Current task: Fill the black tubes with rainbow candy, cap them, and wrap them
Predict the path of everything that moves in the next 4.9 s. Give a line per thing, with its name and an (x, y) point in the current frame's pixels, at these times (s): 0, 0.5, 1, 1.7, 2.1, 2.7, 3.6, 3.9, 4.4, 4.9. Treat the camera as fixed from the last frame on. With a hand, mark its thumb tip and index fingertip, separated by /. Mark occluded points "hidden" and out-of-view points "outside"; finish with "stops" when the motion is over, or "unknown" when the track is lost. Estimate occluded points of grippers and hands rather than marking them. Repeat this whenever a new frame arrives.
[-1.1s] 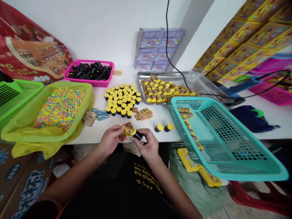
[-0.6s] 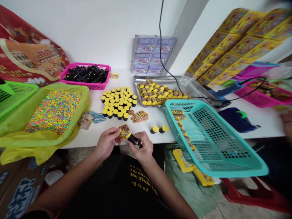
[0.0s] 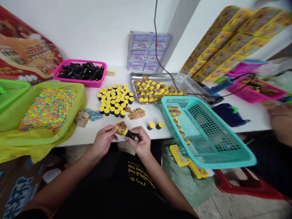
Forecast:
right hand: (127, 137)/(130, 134) (126, 136)/(129, 133) (125, 136)/(129, 133) (126, 137)/(129, 134) (125, 136)/(128, 132) (123, 137)/(123, 127) (127, 132)/(129, 129) (124, 137)/(129, 134) (124, 138)/(128, 135) (123, 138)/(123, 129)

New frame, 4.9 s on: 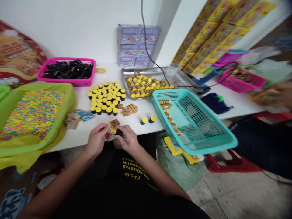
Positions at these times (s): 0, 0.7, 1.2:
black tube with yellow cap: (118, 132) (123, 127) (123, 126)
yellow-brown printed wrapper sleeve: (113, 129) (119, 122) (119, 120)
left hand: (112, 126)/(110, 130) (121, 125)/(120, 125) (119, 125)/(117, 125)
right hand: (116, 136)/(115, 127) (125, 125)/(123, 122) (124, 122)/(122, 123)

